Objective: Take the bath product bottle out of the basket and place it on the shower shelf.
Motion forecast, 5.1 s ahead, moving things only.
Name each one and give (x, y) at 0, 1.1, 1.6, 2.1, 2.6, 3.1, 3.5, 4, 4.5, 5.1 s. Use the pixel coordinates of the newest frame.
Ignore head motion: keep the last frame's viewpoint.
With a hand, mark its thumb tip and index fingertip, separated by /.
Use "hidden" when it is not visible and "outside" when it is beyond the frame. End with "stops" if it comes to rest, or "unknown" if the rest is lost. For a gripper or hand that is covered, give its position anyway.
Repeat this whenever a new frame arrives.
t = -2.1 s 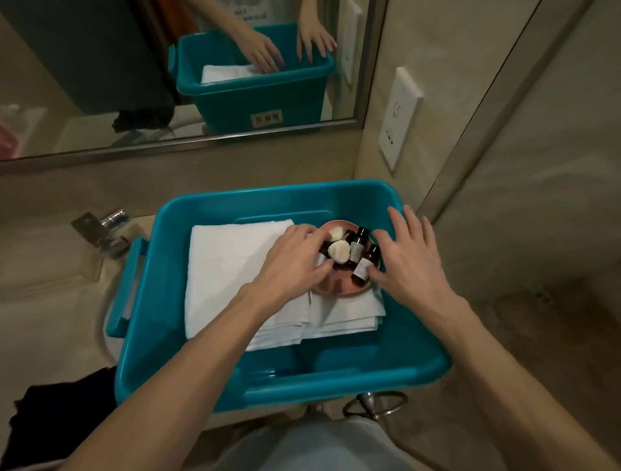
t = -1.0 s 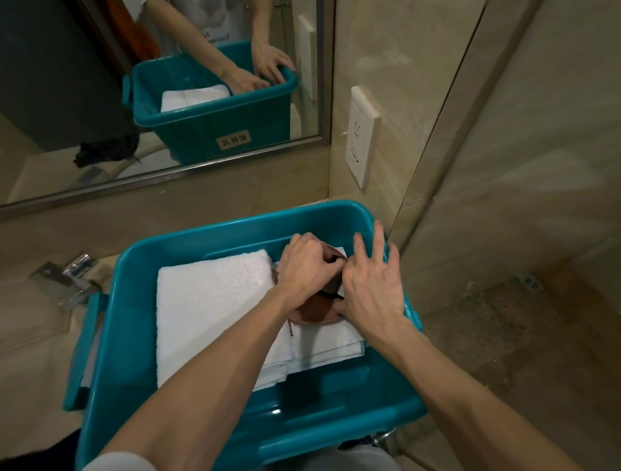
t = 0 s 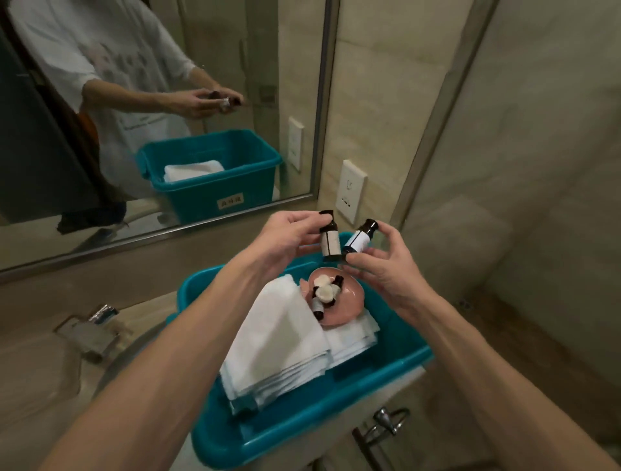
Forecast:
small dark bottle with beige label: (330, 237) outside outside outside outside outside outside outside outside outside
small dark bottle with white label: (359, 240) outside outside outside outside outside outside outside outside outside
left hand: (327, 222)/(331, 223) outside outside outside outside outside outside outside outside outside
right hand: (347, 264)/(367, 227) outside outside outside outside outside outside outside outside outside

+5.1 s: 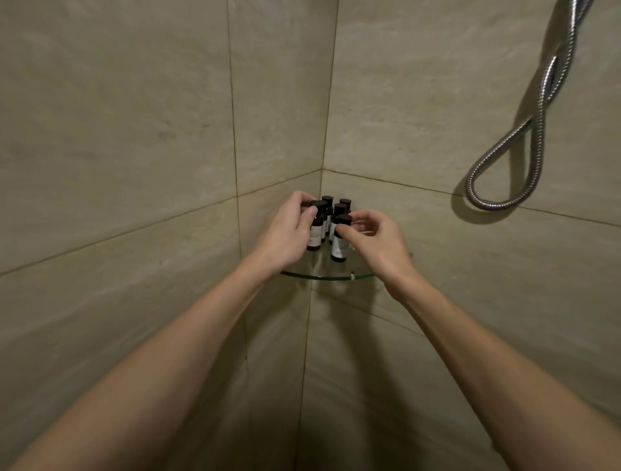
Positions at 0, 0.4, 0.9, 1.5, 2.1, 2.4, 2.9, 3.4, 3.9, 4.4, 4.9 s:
small dark bottle with white label: (341, 240) (339, 238) (341, 234) (334, 232) (332, 230) (332, 232) (331, 226) hidden hidden hidden hidden
left hand: (311, 207)/(313, 204) (313, 214)/(317, 211) (316, 241)/(297, 206) (315, 236)/(297, 210) (313, 238)/(298, 215) (306, 236)/(293, 214) (305, 382)/(304, 358) outside outside unknown
right hand: (338, 225)/(345, 219) (336, 224)/(344, 220) (332, 251)/(337, 239) (321, 245)/(333, 249) (319, 244)/(332, 247) (326, 241)/(343, 238) (381, 371)/(390, 358) outside unknown

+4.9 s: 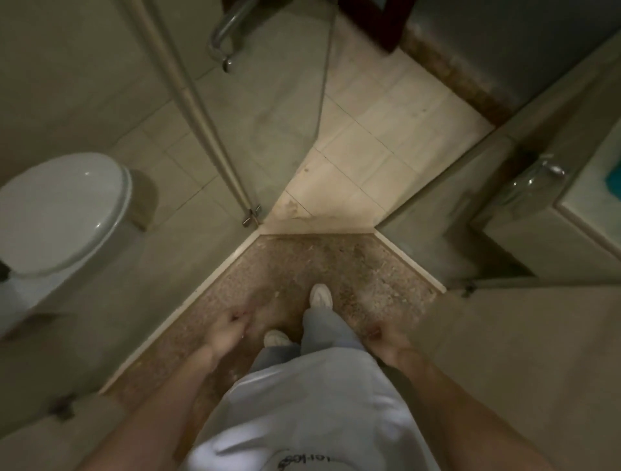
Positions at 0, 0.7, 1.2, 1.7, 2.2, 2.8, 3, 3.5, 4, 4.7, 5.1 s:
left hand: (248, 314)/(253, 316) (250, 252)/(252, 252) (288, 173)/(290, 177) (369, 61)/(367, 67) (412, 22)/(411, 27) outside/(459, 4) outside/(516, 2) outside outside outside outside
right hand: (360, 341)/(364, 338) (386, 216)/(389, 215) (413, 157)/(417, 164) (424, 127)/(423, 139) (462, 84)/(460, 99) (577, 35)/(569, 51) (592, 40)/(585, 53) outside outside outside outside

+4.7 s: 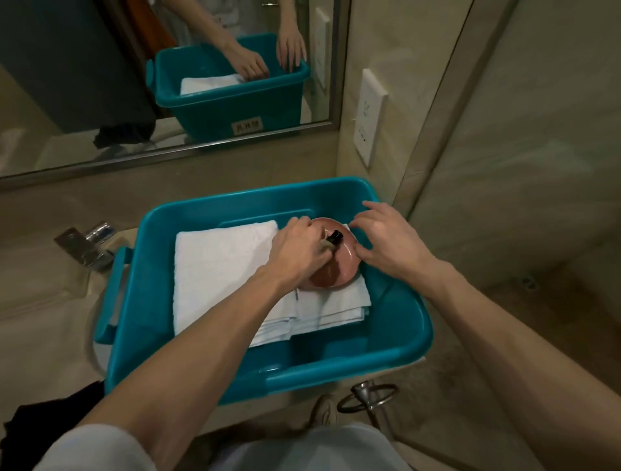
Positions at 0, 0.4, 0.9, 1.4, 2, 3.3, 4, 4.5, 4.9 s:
small dark bottle with beige label: (330, 241) (335, 244) (283, 222) (275, 241) (269, 225) outside hidden hidden hidden
small dark bottle with white label: (303, 259) (303, 259) (303, 259) (305, 259) (323, 236) outside hidden hidden hidden
left hand: (331, 243)/(320, 235) (339, 249)/(323, 239) (291, 229)/(280, 222) (275, 244)/(271, 234) (273, 225)/(270, 225) outside unknown
right hand: (355, 241)/(355, 228) (359, 242)/(355, 233) (348, 238)/(341, 219) (297, 270)/(304, 234) (315, 255)/(322, 216) outside unknown

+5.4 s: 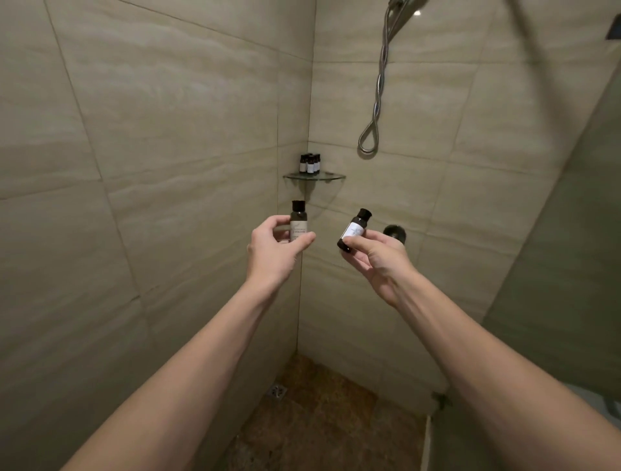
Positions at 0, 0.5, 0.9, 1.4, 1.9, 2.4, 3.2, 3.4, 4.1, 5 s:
small dark bottle with beige label: (298, 223) (281, 171) (283, 169) (293, 165) (297, 171) (301, 172) (303, 170) stops
small dark bottle with white label: (353, 231) (338, 172) (327, 166) (323, 168) (314, 174) (313, 174) (312, 173) (312, 172) (311, 172) (311, 167)
left hand: (315, 235)/(294, 220) (289, 176)/(273, 166) (284, 171)/(273, 163) (299, 164)/(290, 158) (302, 169)/(295, 163) (302, 172)/(295, 166) (299, 169)/(295, 166) (298, 169)/(295, 166) (298, 169)/(294, 167) (288, 249)/(290, 245)
right hand: (343, 241)/(348, 234) (321, 178)/(333, 169) (308, 168)/(318, 160) (315, 169)/(320, 161) (307, 173)/(312, 166) (305, 172)/(310, 167) (304, 173)/(309, 169) (303, 172)/(308, 169) (302, 172)/(307, 169) (324, 250)/(325, 245)

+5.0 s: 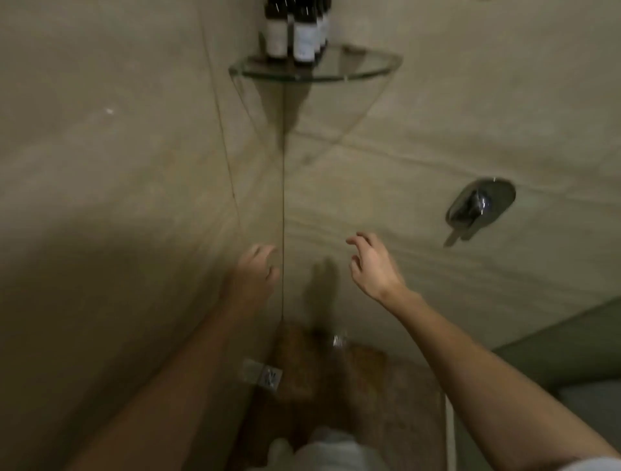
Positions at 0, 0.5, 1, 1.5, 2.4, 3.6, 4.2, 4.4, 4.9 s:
left hand: (273, 266)/(275, 250) (260, 432)/(263, 423) outside outside outside unknown
right hand: (356, 259)/(351, 242) outside/(424, 459) outside outside outside unknown

